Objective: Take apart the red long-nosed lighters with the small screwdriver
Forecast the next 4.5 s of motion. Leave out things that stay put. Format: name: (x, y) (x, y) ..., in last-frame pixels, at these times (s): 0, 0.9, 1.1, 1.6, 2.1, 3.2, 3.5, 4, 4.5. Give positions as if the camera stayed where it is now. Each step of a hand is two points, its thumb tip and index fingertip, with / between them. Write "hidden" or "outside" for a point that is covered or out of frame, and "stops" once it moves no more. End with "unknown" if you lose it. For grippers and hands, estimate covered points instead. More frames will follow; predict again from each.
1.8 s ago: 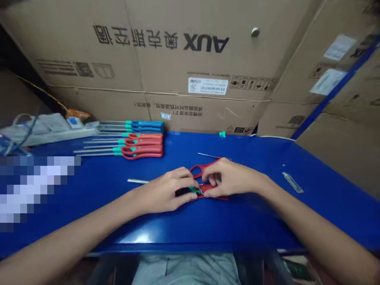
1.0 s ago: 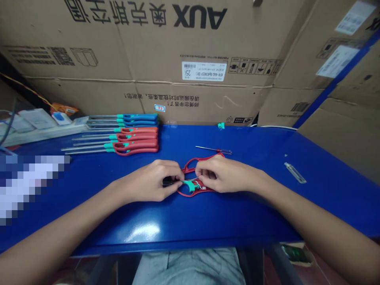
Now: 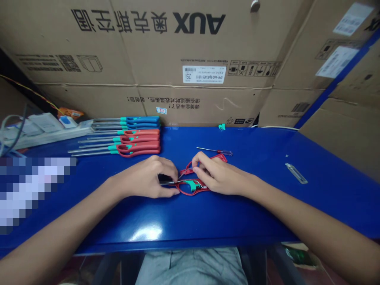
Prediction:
left hand: (178, 191)/(178, 189) (165, 184)/(171, 185) (165, 184)/(169, 185) (169, 187)/(164, 186) (175, 188)/(178, 179) (182, 181)/(181, 185) (184, 180)/(184, 183) stops
right hand: (196, 170)/(193, 170) (194, 191)/(196, 189) (194, 190)/(195, 189) (194, 192)/(195, 189) (196, 191)/(195, 183) (195, 179)/(195, 179) (198, 180)/(196, 181) (202, 176)/(195, 179) (203, 178)/(200, 182)

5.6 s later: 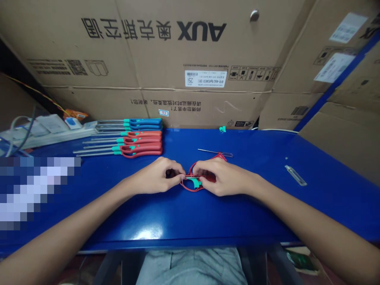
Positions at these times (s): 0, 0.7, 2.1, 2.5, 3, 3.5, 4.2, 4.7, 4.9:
left hand: (185, 177)/(186, 181) (185, 178)/(187, 182) (178, 183)/(187, 183) (180, 183)/(188, 184) (176, 179)/(184, 179) (175, 179)/(180, 179) (185, 184)/(184, 180) stops

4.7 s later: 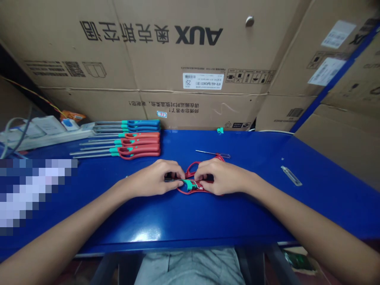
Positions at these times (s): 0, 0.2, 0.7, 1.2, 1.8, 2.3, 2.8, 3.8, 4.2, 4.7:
left hand: (182, 184)/(185, 183) (182, 183)/(185, 184) (182, 182)/(183, 184) (182, 183)/(179, 183) (185, 191)/(180, 184) (183, 186)/(179, 183) (184, 184)/(179, 184) (177, 183)/(180, 185) (178, 182)/(180, 185) (183, 182)/(179, 184)
right hand: (204, 184)/(198, 187) (201, 181)/(197, 186) (201, 181)/(196, 185) (200, 180)/(194, 183) (200, 179)/(193, 184) (200, 180)/(195, 184) (198, 181)/(193, 184) (198, 179)/(192, 182) (198, 178)/(192, 181) (199, 177)/(192, 179)

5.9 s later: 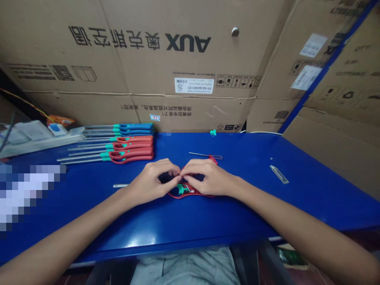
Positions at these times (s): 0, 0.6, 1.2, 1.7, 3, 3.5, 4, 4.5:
clear lighter fuel tank: (280, 175) (280, 175) (280, 175) (254, 160) (210, 162) (197, 177) stops
left hand: (180, 176)/(180, 178) (179, 179)/(180, 180) (175, 182)/(178, 184) (179, 184)/(183, 185) (181, 183)/(183, 184) (183, 182)/(185, 183) (183, 183)/(185, 185) (183, 183)/(184, 186)
right hand: (187, 177)/(179, 181) (189, 179)/(178, 181) (245, 149)/(244, 147) (248, 163)/(247, 165) (197, 161)/(211, 169) (193, 182)/(198, 178) (188, 187)/(191, 184) (186, 189)/(191, 181)

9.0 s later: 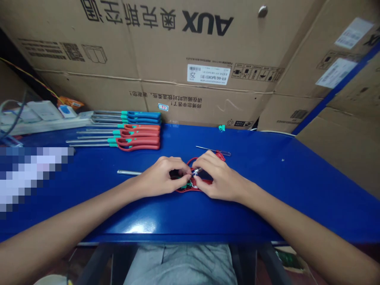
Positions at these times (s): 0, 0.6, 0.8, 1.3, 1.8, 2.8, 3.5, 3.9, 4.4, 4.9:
clear lighter fuel tank: (200, 171) (200, 172) (200, 172) (200, 171) (200, 171) (199, 174) (199, 175) (199, 175) (202, 174) (206, 178)
left hand: (189, 176)/(192, 179) (190, 176)/(192, 180) (189, 176)/(192, 179) (189, 176)/(191, 179) (188, 176)/(191, 179) (188, 175)/(189, 180) (189, 175)/(190, 180) (190, 175)/(192, 181) (190, 175)/(192, 180) (193, 187)/(193, 179)
right hand: (197, 176)/(193, 176) (197, 176)/(193, 177) (196, 175)/(192, 176) (197, 176)/(192, 176) (196, 177)/(192, 176) (202, 173)/(193, 175) (200, 174)/(193, 176) (200, 175)/(193, 177) (198, 179)/(194, 176) (203, 182)/(200, 182)

